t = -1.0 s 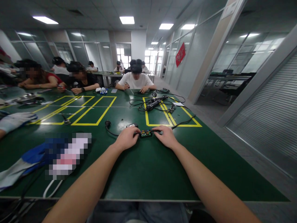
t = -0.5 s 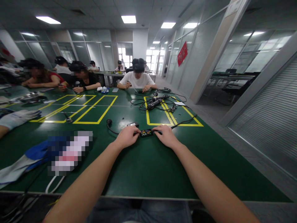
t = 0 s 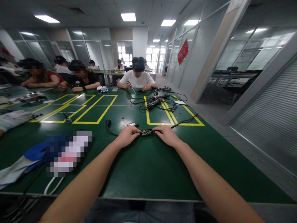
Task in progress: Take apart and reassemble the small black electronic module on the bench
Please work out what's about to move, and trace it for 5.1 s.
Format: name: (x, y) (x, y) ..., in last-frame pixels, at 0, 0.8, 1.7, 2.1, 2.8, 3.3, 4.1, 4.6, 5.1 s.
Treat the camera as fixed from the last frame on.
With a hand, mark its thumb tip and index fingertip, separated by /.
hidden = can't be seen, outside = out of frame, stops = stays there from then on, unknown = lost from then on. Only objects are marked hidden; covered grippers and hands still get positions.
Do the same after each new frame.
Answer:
black casing cover with white label: (133, 125) (133, 125) (133, 125) (133, 125) (133, 125) (135, 126) (146, 131) (148, 133) (149, 133)
left hand: (138, 134)/(142, 133) (139, 133)/(142, 134) (137, 135)/(142, 132) (138, 135)/(141, 135) (138, 134)/(141, 135) (137, 129)/(138, 129) (139, 132)/(144, 123) (142, 136)/(149, 130) (143, 137)/(149, 133)
right hand: (155, 132)/(150, 131) (156, 134)/(150, 132) (152, 139)/(149, 129) (151, 138)/(149, 132) (150, 138)/(149, 132) (150, 139)/(148, 133) (150, 140)/(151, 121) (150, 140)/(150, 123) (149, 140)/(148, 130)

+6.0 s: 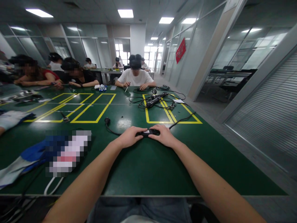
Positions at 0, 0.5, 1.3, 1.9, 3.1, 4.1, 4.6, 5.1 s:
black casing cover with white label: (147, 131) (147, 131) (146, 132) (146, 128) (146, 125) (139, 114) stops
left hand: (143, 137)/(148, 129) (143, 136)/(150, 130) (141, 137)/(137, 134) (141, 132)/(135, 130) (139, 131)/(135, 128) (141, 127)/(135, 135) (139, 129)/(136, 132) (139, 132)/(136, 135)
right hand: (148, 135)/(148, 129) (148, 135)/(148, 130) (152, 135)/(156, 133) (152, 131)/(157, 132) (151, 130)/(156, 131) (152, 126)/(157, 134) (155, 129)/(153, 129) (155, 132)/(153, 132)

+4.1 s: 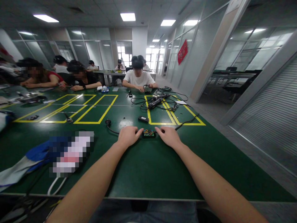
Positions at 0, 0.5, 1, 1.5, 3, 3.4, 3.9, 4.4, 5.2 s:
left hand: (143, 129)/(136, 137) (140, 131)/(137, 134) (141, 133)/(138, 136) (141, 133)/(140, 134) (141, 134)/(141, 137) (145, 136)/(142, 138) (142, 137)/(141, 137) (146, 137)/(143, 136) (142, 138)/(143, 121)
right hand: (154, 128)/(159, 136) (157, 131)/(155, 131) (157, 134)/(155, 134) (156, 134)/(154, 134) (156, 133)/(152, 133) (156, 135)/(154, 136) (155, 139)/(155, 137) unknown

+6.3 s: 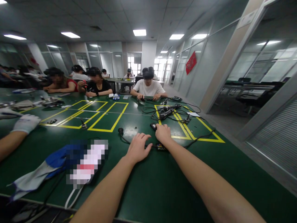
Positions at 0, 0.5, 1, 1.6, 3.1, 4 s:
black casing cover with white label: (154, 127) (155, 129) (162, 141) (165, 143) (164, 144) (161, 144)
left hand: (150, 144)/(151, 139) (151, 144)/(152, 142) (156, 146)/(159, 136) (158, 148)/(162, 142) (157, 148)/(161, 143) (157, 149)/(158, 140)
right hand: (157, 131)/(156, 129) (154, 132)/(154, 129) (165, 146)/(162, 137) (167, 148)/(162, 140) (165, 147)/(161, 141) (164, 148)/(160, 142)

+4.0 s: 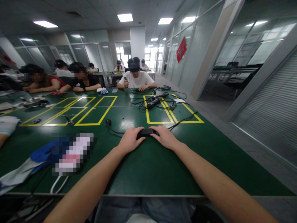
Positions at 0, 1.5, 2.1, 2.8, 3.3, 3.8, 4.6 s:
black casing base shell: (147, 135) (148, 134) (148, 136) (148, 135) (148, 136) (149, 137) (149, 130)
left hand: (144, 137)/(145, 129) (143, 134)/(141, 135) (144, 132)/(141, 136) (143, 131)/(140, 138) (144, 136)/(144, 132) (144, 137)/(143, 132) (139, 130)/(141, 128)
right hand: (150, 134)/(147, 130) (152, 134)/(154, 134) (151, 132)/(155, 135) (150, 134)/(156, 138) (152, 134)/(150, 131) (152, 137)/(153, 133) (152, 130)/(155, 130)

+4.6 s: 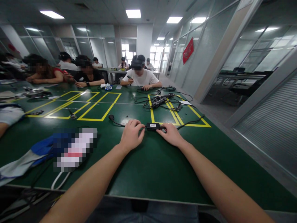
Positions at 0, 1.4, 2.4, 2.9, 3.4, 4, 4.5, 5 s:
small circuit board with black power cord: (153, 127) (151, 129) (149, 127) (150, 128) (155, 133) (155, 137) (155, 138) (154, 136)
black casing base shell: (153, 129) (160, 143) (157, 136) (155, 137) (156, 137) (155, 139) (155, 140) (153, 138)
left hand: (143, 129)/(145, 127) (143, 130)/(145, 128) (142, 129)/(143, 127) (143, 129)/(144, 128) (145, 134)/(146, 134) (147, 138)/(149, 139) (146, 139)/(148, 139) (143, 135)/(145, 136)
right hand: (156, 130)/(159, 129) (163, 141)/(158, 137) (157, 141)/(153, 132) (159, 138)/(154, 137) (165, 132)/(160, 130) (165, 134)/(159, 131) (164, 135)/(158, 134) (163, 136)/(157, 134)

